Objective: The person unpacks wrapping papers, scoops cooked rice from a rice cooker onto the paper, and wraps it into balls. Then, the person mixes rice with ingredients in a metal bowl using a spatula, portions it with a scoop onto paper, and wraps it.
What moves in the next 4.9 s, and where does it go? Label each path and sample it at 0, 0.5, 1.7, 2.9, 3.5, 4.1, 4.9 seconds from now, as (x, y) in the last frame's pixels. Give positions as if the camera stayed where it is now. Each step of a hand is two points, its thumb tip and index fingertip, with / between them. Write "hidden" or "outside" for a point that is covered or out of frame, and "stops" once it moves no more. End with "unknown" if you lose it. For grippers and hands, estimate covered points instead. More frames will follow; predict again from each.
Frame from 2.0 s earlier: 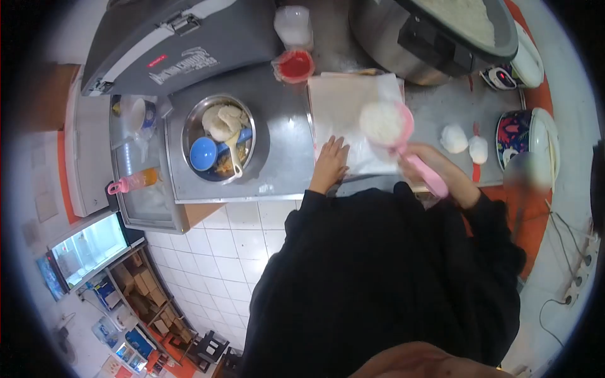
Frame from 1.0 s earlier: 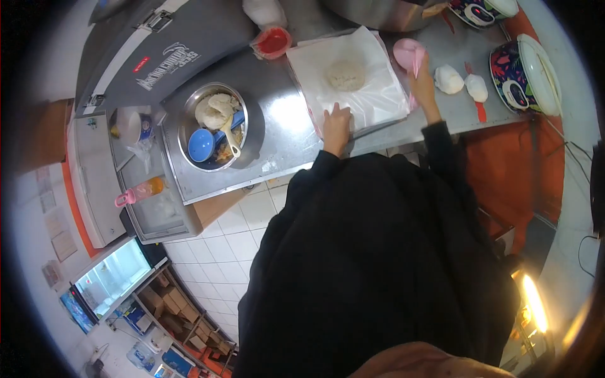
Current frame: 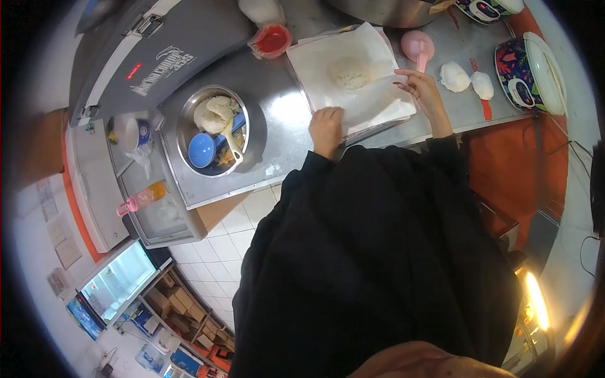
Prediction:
white wrapping paper sheet: (351, 79) (348, 82) (342, 71) (356, 86) (357, 85) (356, 80) (359, 66)
left hand: (348, 125)/(342, 106) (311, 129)/(320, 121) (356, 87)/(353, 74) (335, 75)/(334, 70) (340, 97)/(340, 88) (343, 85)/(331, 77) (369, 61)/(358, 47)
right hand: (404, 80)/(400, 68) (408, 105)/(406, 100) (353, 63)/(348, 56) (379, 85)/(380, 71) (381, 84)/(375, 77) (370, 74)/(371, 68) (373, 90)/(376, 75)

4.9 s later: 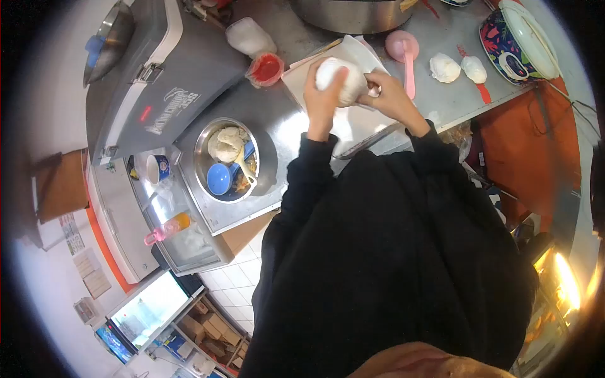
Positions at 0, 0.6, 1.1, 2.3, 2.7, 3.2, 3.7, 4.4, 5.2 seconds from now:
white wrapping paper sheet: (340, 80) (421, 94) (445, 79) (432, 85) stops
blue plastic scoop: (222, 176) (222, 176) (222, 176) (222, 176) (222, 176) (202, 187) (206, 184) (189, 200) (204, 203)
cream rice spatula: (243, 163) (243, 163) (243, 163) (238, 145) (229, 142) (237, 140) (222, 139) (225, 161) (214, 159)
left hand: (346, 74)/(334, 62) (398, 99)/(391, 82) (282, 163)/(281, 159) (244, 172)/(241, 164) (245, 150)/(242, 146) (224, 195)/(222, 189) (213, 207)/(220, 205) (212, 218)/(213, 207) (227, 199)/(221, 199)
right hand: (359, 99)/(360, 85) (424, 87)/(424, 81) (442, 74)/(454, 69) (231, 151)/(226, 135) (211, 142)/(207, 129) (221, 141)/(221, 132) (222, 144)/(218, 143) (223, 163)/(226, 160) (215, 168)/(216, 163)

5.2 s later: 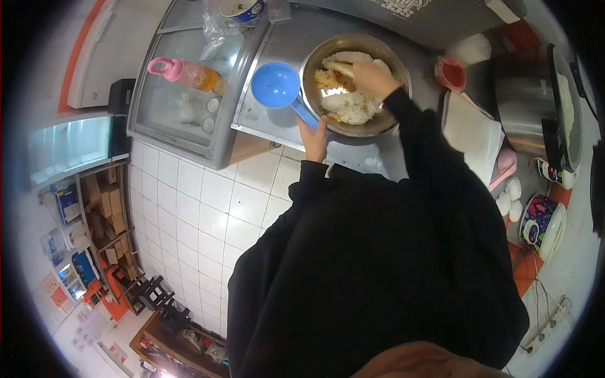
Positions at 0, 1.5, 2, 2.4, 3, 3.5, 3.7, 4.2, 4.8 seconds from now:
cream rice spatula: (340, 68) (381, 90) (355, 83) (358, 72) (352, 71) (345, 69) (338, 75) (353, 62) (345, 81)
right hand: (356, 83)/(359, 79) (390, 100)/(396, 100) (371, 101)/(373, 101) (365, 97)/(364, 95) (370, 79)/(371, 76) (357, 81)/(363, 81) (352, 81)/(357, 83) (369, 87)/(369, 84) (362, 88)/(367, 87)

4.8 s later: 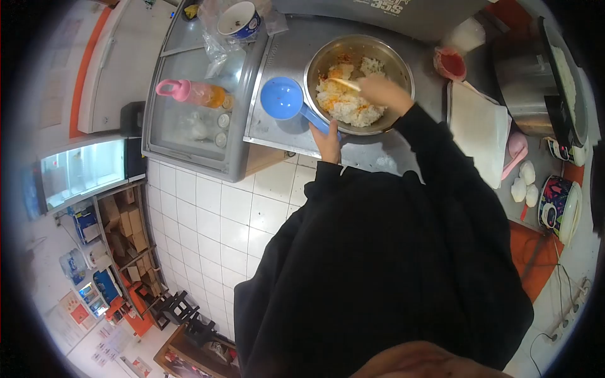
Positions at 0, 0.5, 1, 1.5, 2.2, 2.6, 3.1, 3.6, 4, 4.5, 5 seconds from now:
blue plastic scoop: (288, 102) (288, 103) (288, 103) (287, 102) (288, 96) (286, 99) (285, 101) (288, 98) (286, 94) (285, 95) (272, 85)
cream rice spatula: (347, 84) (358, 119) (368, 74) (398, 62) (358, 84) (358, 86) (366, 77) (387, 60) (362, 82) (362, 102) (333, 80)
left hand: (336, 121)/(318, 113) (335, 120)/(316, 112) (334, 120)/(317, 113) (334, 119)/(317, 111) (333, 116)/(319, 108) (333, 118)/(321, 113) (334, 118)/(318, 111) (335, 116)/(319, 107) (334, 114)/(318, 105) (334, 115)/(318, 106) (315, 106)/(298, 99)
right hand: (364, 89)/(368, 88) (375, 119)/(377, 116) (377, 88)/(383, 86) (403, 66)/(411, 72) (375, 97)/(378, 94) (379, 100)/(381, 100) (382, 93)/(383, 91) (396, 58)/(404, 62) (380, 91)/(381, 88) (382, 100)/(386, 96) (355, 78)/(354, 74)

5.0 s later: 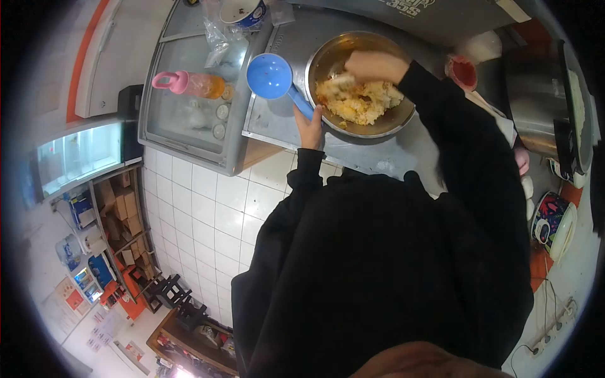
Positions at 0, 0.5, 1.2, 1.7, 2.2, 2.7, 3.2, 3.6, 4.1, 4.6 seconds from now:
blue plastic scoop: (275, 81) (277, 83) (285, 98) (286, 95) (285, 86) (281, 77) (279, 79) (281, 86) stops
cream rice spatula: (340, 81) (371, 106) (404, 76) (371, 87) (401, 60) (357, 93) (381, 83) (386, 106) (367, 74) (408, 61)
left hand: (320, 106)/(301, 97) (323, 106)/(304, 97) (334, 116)/(313, 108) (337, 116)/(319, 106) (331, 113)/(316, 101) (323, 105)/(312, 93) (323, 105)/(308, 93) (330, 108)/(311, 97) (334, 109)/(317, 101) (333, 110)/(315, 101)
right hand: (363, 81)/(363, 76) (392, 108)/(392, 104) (408, 72)/(419, 83) (392, 101)/(395, 100) (402, 53)/(415, 63) (377, 95)/(379, 88) (401, 96)/(403, 95) (397, 119)/(404, 117) (385, 79)/(383, 75) (408, 65)/(415, 71)

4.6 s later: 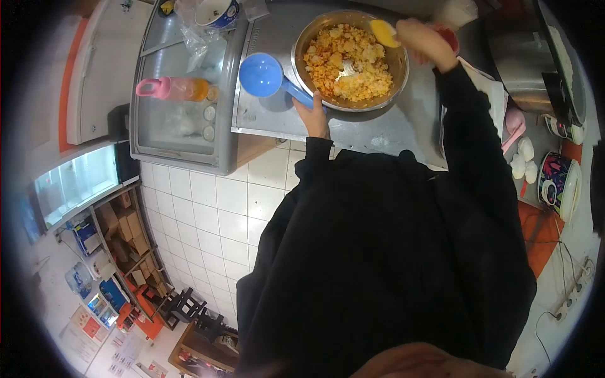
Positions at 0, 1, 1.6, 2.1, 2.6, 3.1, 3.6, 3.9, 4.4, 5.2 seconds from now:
blue plastic scoop: (268, 78) (273, 77) (279, 80) (278, 80) (277, 82) (278, 79) (276, 82) (281, 80) stops
cream rice spatula: (386, 34) (380, 89) (368, 57) (382, 37) (343, 57) (363, 25) (392, 71) (354, 77) (377, 39) (365, 83)
left hand: (318, 92)/(300, 87) (318, 92)/(305, 87) (325, 92)/(317, 89) (325, 92)/(314, 89) (325, 92)/(313, 89) (326, 92)/(314, 88) (325, 93)/(312, 90) (328, 91)/(316, 87) stops
right hand: (386, 38)/(394, 43) (376, 84)/(382, 96) (389, 69)/(383, 79) (389, 59)/(387, 56) (367, 70)/(367, 66) (377, 47)/(374, 46) (403, 67)/(413, 75) (361, 77)/(359, 83) (391, 58)/(389, 65) (382, 87)/(383, 83)

